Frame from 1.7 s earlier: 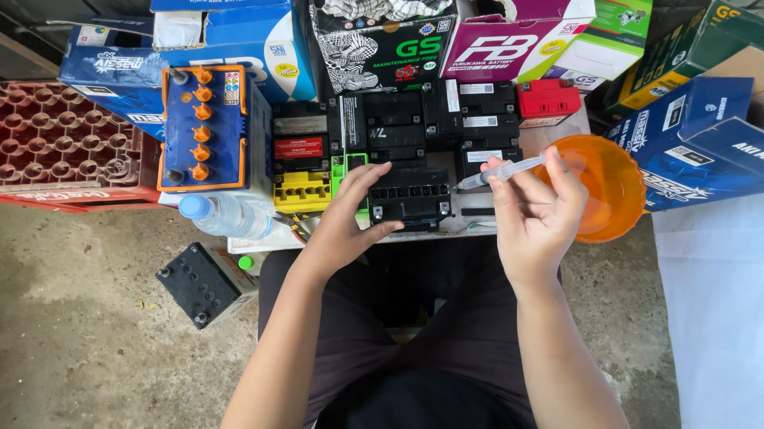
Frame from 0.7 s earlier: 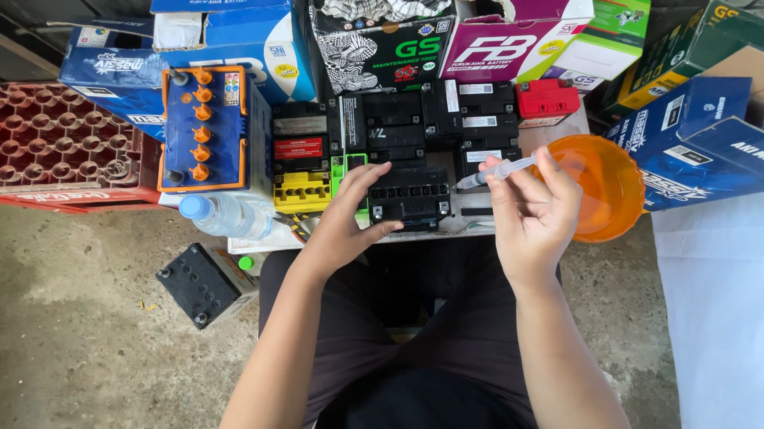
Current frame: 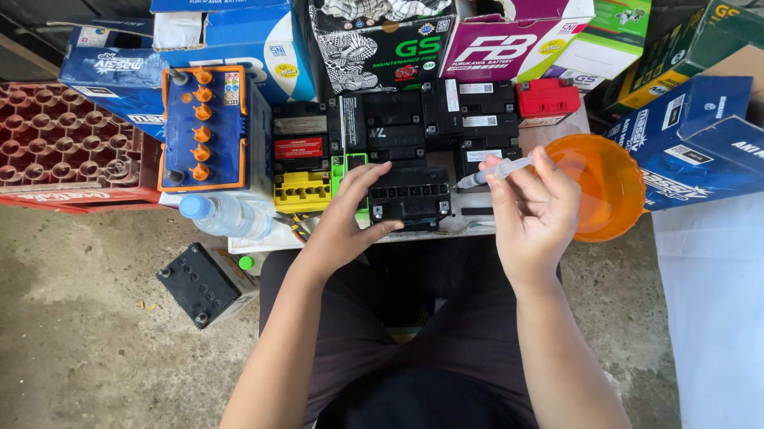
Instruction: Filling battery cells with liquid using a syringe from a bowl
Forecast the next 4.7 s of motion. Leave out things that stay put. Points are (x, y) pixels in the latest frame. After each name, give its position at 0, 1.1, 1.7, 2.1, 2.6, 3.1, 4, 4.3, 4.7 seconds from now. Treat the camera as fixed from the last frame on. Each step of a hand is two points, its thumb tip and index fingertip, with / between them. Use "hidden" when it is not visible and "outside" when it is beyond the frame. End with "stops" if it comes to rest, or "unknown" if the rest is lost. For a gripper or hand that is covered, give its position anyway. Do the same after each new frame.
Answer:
right hand: (490, 180)/(536, 151) (489, 181)/(530, 153) (490, 180)/(526, 154) (488, 182)/(523, 156) (490, 184)/(521, 160) (492, 181)/(524, 159) (489, 180)/(515, 157) (487, 179)/(511, 160) (486, 180)/(507, 161)

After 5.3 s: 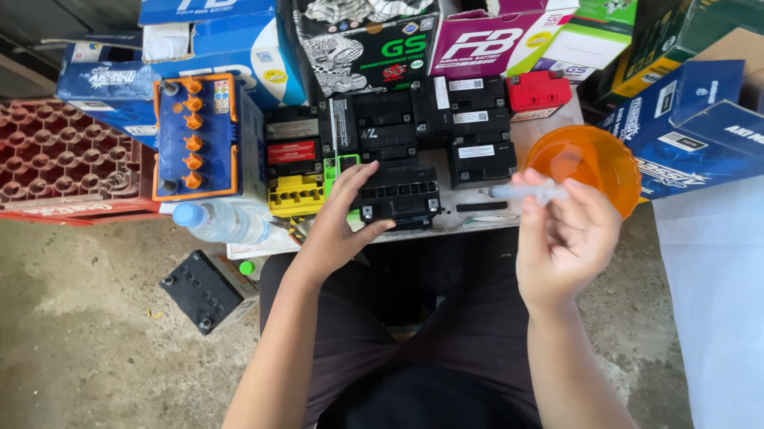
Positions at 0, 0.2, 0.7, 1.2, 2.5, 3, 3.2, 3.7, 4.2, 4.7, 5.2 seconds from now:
clear plastic syringe: (525, 192) (568, 214) (599, 228) (579, 234) (579, 221) (579, 223) (576, 224) (574, 225) (574, 226) stops
left hand: (390, 225)/(376, 161) (396, 225)/(368, 160) (542, 275)/(543, 266) (565, 217)/(572, 233) (582, 213)/(591, 223) (584, 210)/(588, 220) (570, 211)/(577, 222) (567, 211)/(573, 222) (564, 209)/(572, 220) (557, 209)/(565, 221) (555, 210)/(563, 222)
right hand: (527, 201)/(569, 182) (574, 225)/(607, 210) (586, 232)/(609, 243) (581, 233)/(597, 243) (570, 244)/(577, 232) (575, 251)/(579, 232) (577, 255)/(581, 232) (579, 261)/(581, 235) (582, 262)/(583, 236) stops

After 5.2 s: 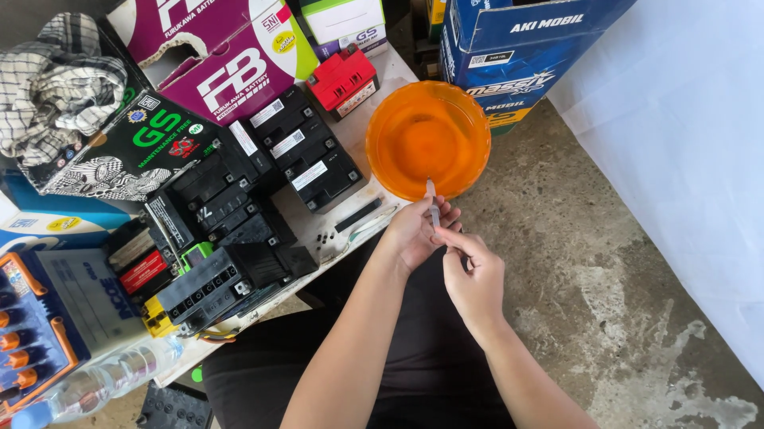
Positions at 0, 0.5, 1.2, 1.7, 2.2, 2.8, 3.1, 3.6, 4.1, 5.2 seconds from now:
clear plastic syringe: (434, 211) (434, 212) (433, 213) (432, 214) (432, 215) (433, 216) (432, 216) (432, 217) (432, 217) (417, 219)
left hand: (426, 190)/(440, 198) (425, 190)/(439, 197) (425, 186)/(438, 196) (424, 186)/(437, 197) (424, 187)/(437, 198) (424, 186)/(438, 198) (423, 186)/(437, 198) (423, 185)/(437, 198) (423, 185)/(437, 197) (411, 216)/(436, 199)
right hand: (452, 252)/(435, 227) (450, 255)/(432, 232) (451, 258)/(432, 233) (451, 258)/(431, 234) (451, 260)/(431, 236) (453, 262)/(430, 237) (453, 263)/(431, 239) (452, 264)/(431, 238) (452, 264)/(431, 238) (420, 279)/(409, 275)

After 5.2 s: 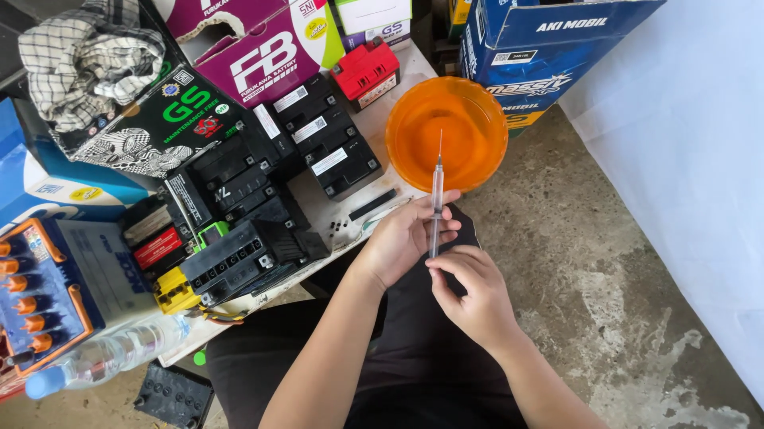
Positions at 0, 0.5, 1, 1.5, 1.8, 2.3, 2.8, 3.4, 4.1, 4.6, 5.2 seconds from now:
clear plastic syringe: (437, 209) (419, 225) (384, 306) (331, 241) (276, 218) (273, 208) (265, 218) (256, 226) (256, 226) (257, 226) (252, 230)
left hand: (430, 206)/(455, 191) (424, 261)/(399, 209) (342, 356)/(317, 297) (224, 317)/(132, 290) (246, 301)/(171, 253) (250, 297)/(189, 247) (247, 298)/(187, 252) stops
right hand: (436, 267)/(427, 262) (431, 256)/(412, 245) (371, 292)/(366, 282) (299, 255)/(300, 221) (261, 237)/(271, 185) (261, 230)/(263, 188) (254, 240)/(251, 205) (260, 238)/(267, 170) (262, 238)/(270, 175) (260, 237)/(273, 172) (255, 241)/(261, 182)

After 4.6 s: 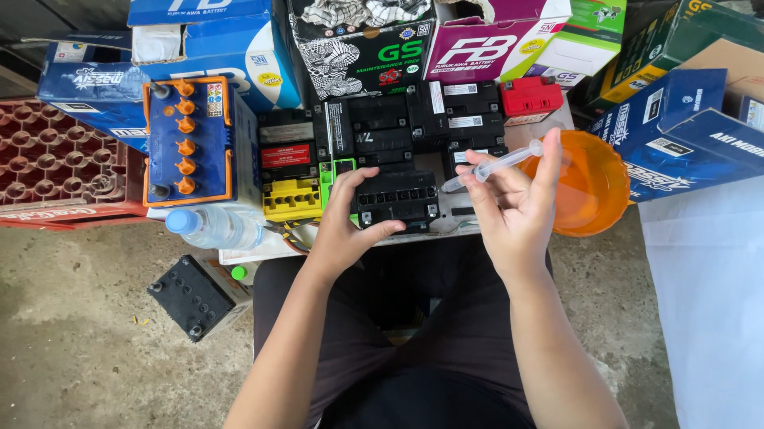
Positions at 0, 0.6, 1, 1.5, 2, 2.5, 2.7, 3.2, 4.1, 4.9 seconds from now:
right hand: (470, 180)/(558, 130) (468, 181)/(545, 134) (469, 183)/(543, 138) (469, 183)/(548, 139) (469, 184)/(545, 140) (468, 184)/(544, 143) (470, 185)/(543, 144) (469, 183)/(540, 141) (470, 183)/(534, 142) (469, 181)/(528, 142)

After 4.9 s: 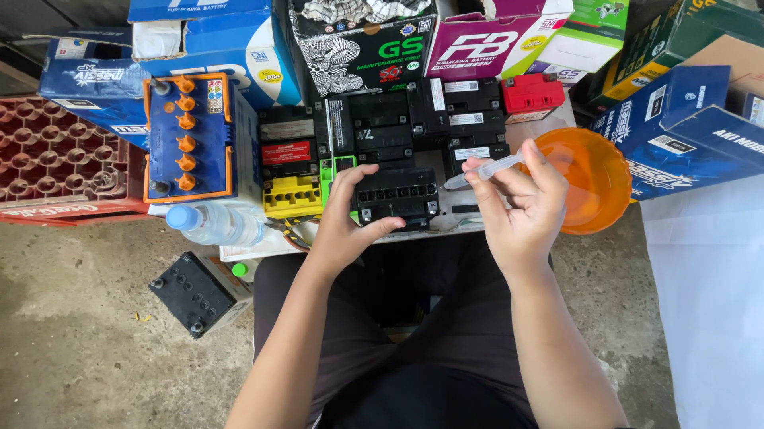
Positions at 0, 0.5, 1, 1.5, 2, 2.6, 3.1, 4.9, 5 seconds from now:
right hand: (471, 179)/(530, 140) (471, 178)/(526, 141) (471, 179)/(523, 143) (471, 178)/(520, 145) (471, 178)/(516, 147) (470, 179)/(514, 146) (470, 177)/(509, 149) (470, 173)/(499, 149) (470, 173)/(499, 151)

